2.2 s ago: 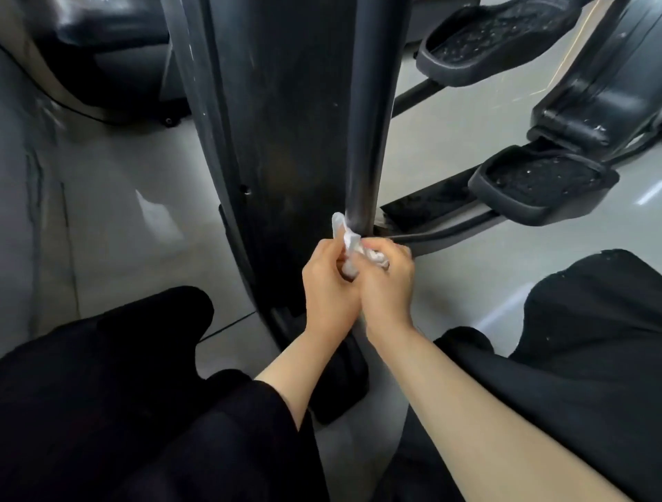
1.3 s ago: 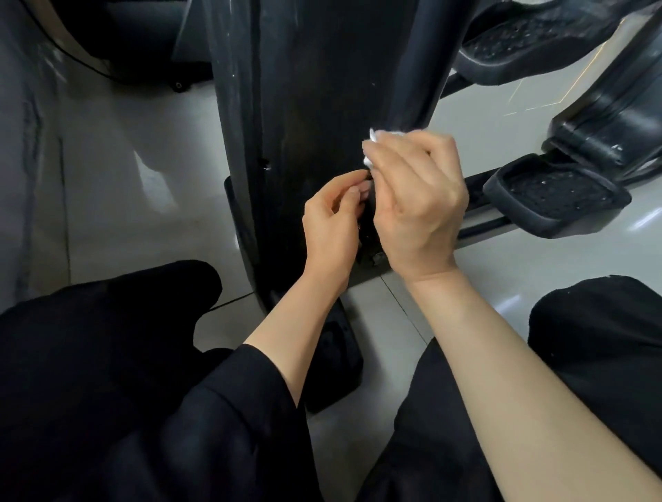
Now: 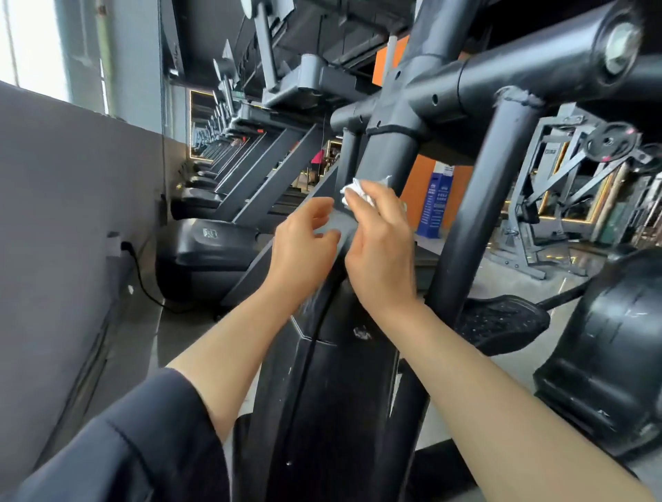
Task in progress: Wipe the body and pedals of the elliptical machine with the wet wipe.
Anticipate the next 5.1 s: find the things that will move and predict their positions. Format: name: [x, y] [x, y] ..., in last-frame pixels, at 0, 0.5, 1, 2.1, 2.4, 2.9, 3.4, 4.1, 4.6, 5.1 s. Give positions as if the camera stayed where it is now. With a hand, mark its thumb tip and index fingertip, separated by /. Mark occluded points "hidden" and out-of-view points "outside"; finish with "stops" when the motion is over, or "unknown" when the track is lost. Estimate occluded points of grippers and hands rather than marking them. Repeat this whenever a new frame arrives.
white wet wipe: [359, 190] [354, 179] [340, 217] [301, 262] [299, 243] [288, 283] [280, 279] [280, 283] [288, 264] [311, 276]
left hand: [330, 232]/[332, 200] [349, 204]/[351, 196] [316, 258]/[295, 240] [308, 308]/[284, 272] [301, 312]/[284, 274] [305, 318]/[289, 277] [306, 335]/[286, 286] [306, 352]/[284, 282] [304, 354]/[276, 291] [315, 354]/[284, 280]
right hand: [368, 226]/[356, 191] [351, 186]/[354, 188] [347, 219]/[338, 224] [310, 263]/[303, 266] [310, 247]/[309, 256] [290, 295]/[295, 291] [278, 281]/[294, 280] [280, 289]/[288, 286] [293, 267]/[289, 253] [319, 291]/[321, 273]

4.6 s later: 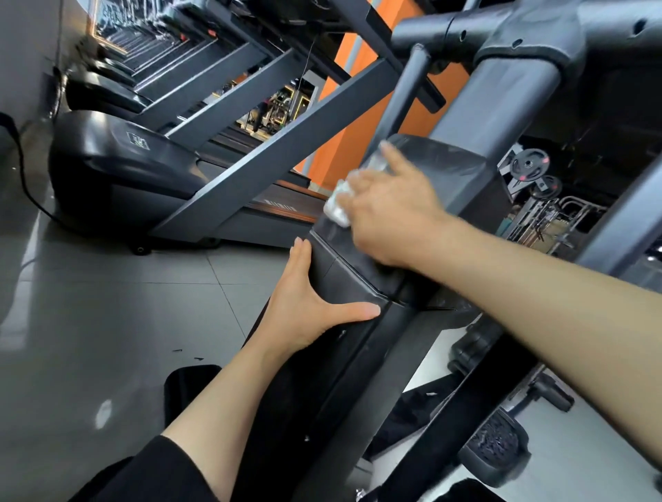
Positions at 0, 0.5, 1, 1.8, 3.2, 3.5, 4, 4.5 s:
white wet wipe: [342, 201] [390, 222] [427, 191] [404, 220] [376, 296] [402, 292] [436, 268] [504, 204]
left hand: [388, 323]/[309, 233] [400, 324]/[342, 220] [395, 323]/[353, 222] [393, 330]/[349, 225] [390, 338]/[339, 239] [399, 350]/[365, 245] [408, 303]/[376, 242] [420, 280]/[384, 232]
right hand: [356, 206]/[340, 186] [407, 243]/[398, 221] [443, 205]/[425, 198] [425, 230]/[408, 217] [384, 324]/[389, 286] [403, 319]/[408, 291] [438, 297]/[444, 259] [488, 223]/[484, 199]

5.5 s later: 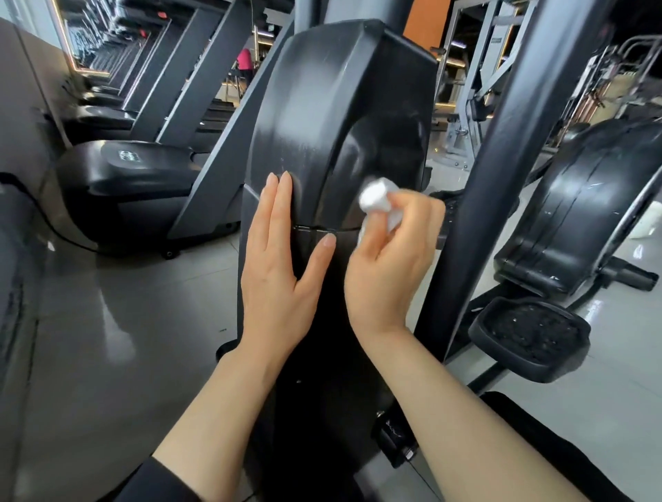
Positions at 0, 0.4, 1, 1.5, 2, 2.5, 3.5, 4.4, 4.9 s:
white wet wipe: [379, 202] [369, 194] [386, 205] [379, 217] [372, 197] [348, 207] [372, 214] [375, 248] [360, 212]
left hand: [325, 233]/[283, 176] [330, 240]/[281, 179] [330, 236]/[282, 182] [315, 233]/[279, 183] [303, 227]/[283, 182] [296, 228]/[281, 184] [303, 233]/[285, 183] [291, 231]/[286, 188] [309, 231]/[291, 181]
right hand: [385, 216]/[379, 208] [371, 225]/[364, 209] [366, 241]/[382, 208] [364, 252]/[384, 216] [353, 234]/[373, 200] [321, 256]/[352, 207] [355, 242]/[379, 207] [362, 264]/[390, 229] [334, 247]/[351, 212]

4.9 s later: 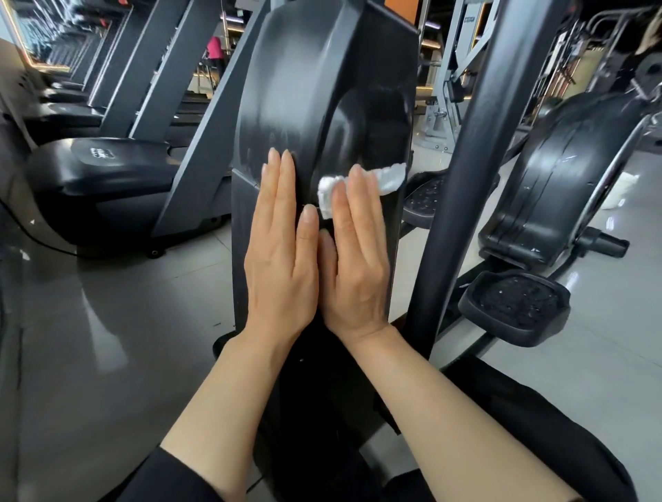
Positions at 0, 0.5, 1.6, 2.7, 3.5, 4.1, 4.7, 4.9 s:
white wet wipe: [352, 186] [405, 64] [347, 219] [293, 254] [253, 259] [246, 243] [243, 273] [229, 258]
left hand: [304, 206]/[282, 157] [334, 207]/[286, 140] [292, 265]/[259, 234] [278, 349]/[267, 307] [265, 329]/[246, 298] [258, 339]/[240, 307] [246, 332]/[229, 306] [243, 299]/[232, 269]
right hand: [328, 222]/[342, 186] [386, 77]/[417, 48] [341, 235]/[332, 207] [306, 250]/[308, 267] [281, 274]/[290, 265] [258, 252]/[257, 236] [269, 284]/[263, 268] [256, 289]/[264, 278]

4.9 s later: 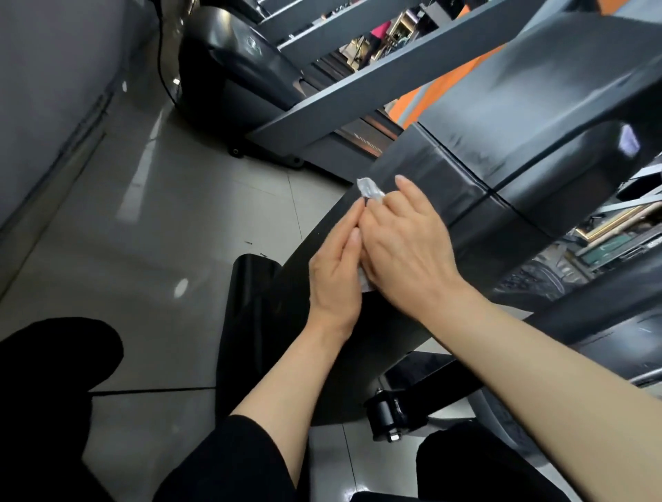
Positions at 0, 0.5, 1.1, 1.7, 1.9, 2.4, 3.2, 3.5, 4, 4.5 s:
white wet wipe: [368, 193] [351, 208] [393, 183] [331, 229] [380, 191] [341, 228] [391, 197] [388, 207] [368, 241] [432, 189]
left hand: [358, 233]/[362, 203] [346, 250]/[359, 216] [379, 234]/[396, 202] [335, 260]/[358, 244] [373, 237]/[391, 208] [338, 251]/[357, 241] [368, 227]/[382, 200] [372, 234]/[382, 188] [354, 295]/[375, 244] [406, 236]/[424, 198]
right hand: [369, 233]/[376, 229] [399, 238]/[409, 204] [399, 236]/[410, 197] [399, 241]/[410, 188] [400, 241]/[412, 187] [399, 242]/[410, 188] [425, 232]/[419, 191] [459, 255]/[444, 203] [470, 284]/[456, 224] [481, 252]/[466, 199]

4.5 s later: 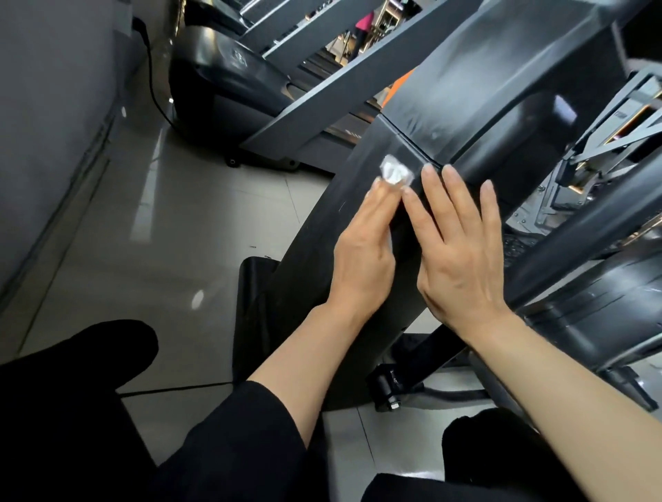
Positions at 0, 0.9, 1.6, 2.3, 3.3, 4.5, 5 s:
white wet wipe: [395, 173] [361, 127] [331, 168] [300, 210] [333, 176] [311, 217] [325, 209]
left hand: [377, 218]/[390, 182] [347, 160]/[364, 128] [325, 205]/[334, 167] [309, 236]/[315, 203] [333, 212]/[347, 177] [313, 243]/[321, 212] [328, 238]/[335, 207]
right hand: [443, 224]/[422, 178] [397, 165]/[398, 142] [386, 189]/[387, 165] [361, 233]/[359, 203] [381, 239]/[386, 200] [375, 275]/[374, 234] [382, 290]/[372, 248]

